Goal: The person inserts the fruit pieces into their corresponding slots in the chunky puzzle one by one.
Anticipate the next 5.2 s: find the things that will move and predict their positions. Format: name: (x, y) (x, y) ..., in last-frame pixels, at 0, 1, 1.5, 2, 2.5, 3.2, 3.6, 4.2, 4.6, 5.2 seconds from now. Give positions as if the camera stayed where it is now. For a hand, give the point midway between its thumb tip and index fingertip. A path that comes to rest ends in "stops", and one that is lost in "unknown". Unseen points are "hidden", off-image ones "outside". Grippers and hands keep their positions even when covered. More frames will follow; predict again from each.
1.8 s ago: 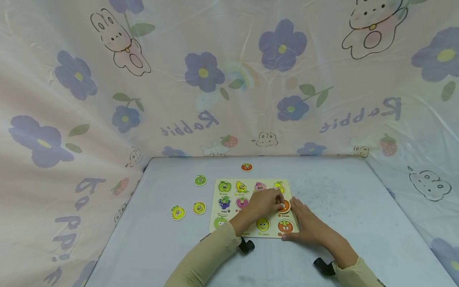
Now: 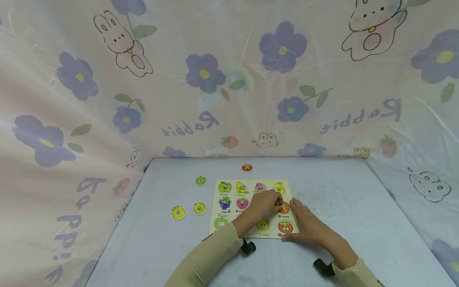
left hand: (285, 208) (279, 203) (258, 194) (239, 185) (222, 182) (208, 177) (204, 176) (203, 180) stops

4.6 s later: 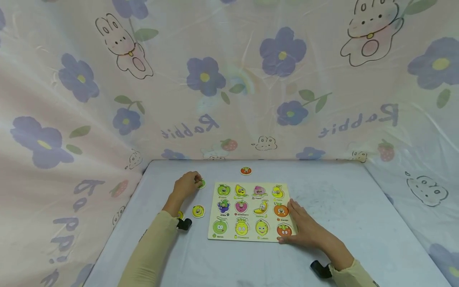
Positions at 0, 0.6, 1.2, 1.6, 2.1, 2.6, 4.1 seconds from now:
green melon puzzle piece: (202, 183) (201, 183) (201, 184) (201, 184) (203, 184) (205, 186) (216, 206)
left hand: (203, 184) (202, 184) (202, 184) (201, 183) (203, 183) (206, 185) (219, 206)

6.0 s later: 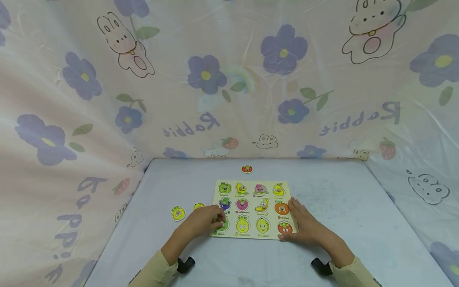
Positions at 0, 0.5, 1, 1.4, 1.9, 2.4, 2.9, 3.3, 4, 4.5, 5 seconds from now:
left hand: (225, 226) (225, 226) (225, 226) (224, 224) (218, 219) (207, 213) (194, 204) (184, 202) (180, 212) stops

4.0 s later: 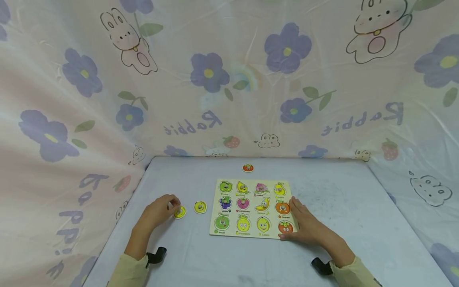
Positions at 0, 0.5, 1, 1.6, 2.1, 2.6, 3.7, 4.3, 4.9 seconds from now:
yellow pineapple puzzle piece: (179, 212) (181, 212) (181, 212) (189, 210) (197, 209) (207, 210) (228, 214) (236, 219) (244, 225)
left hand: (180, 210) (181, 213) (181, 212) (190, 210) (198, 210) (208, 209) (230, 214) (239, 218) (245, 224)

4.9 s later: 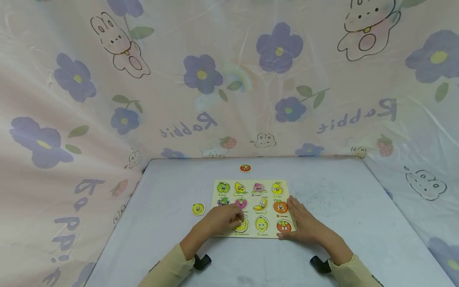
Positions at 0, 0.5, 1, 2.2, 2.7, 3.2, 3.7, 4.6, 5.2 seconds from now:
left hand: (243, 225) (246, 226) (246, 225) (224, 216) (207, 211) (196, 209) (194, 211) (201, 211) (203, 207)

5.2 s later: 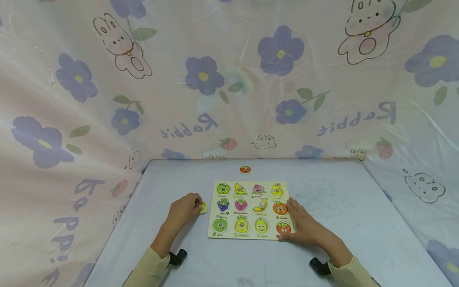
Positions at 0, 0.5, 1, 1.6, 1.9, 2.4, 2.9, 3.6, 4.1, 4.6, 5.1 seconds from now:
yellow lemon puzzle piece: (202, 208) (214, 207) (230, 210) (246, 218) (251, 220) (258, 224) (262, 226) stops
left hand: (203, 208) (215, 208) (232, 211) (248, 218) (254, 219) (260, 223) (264, 226) stops

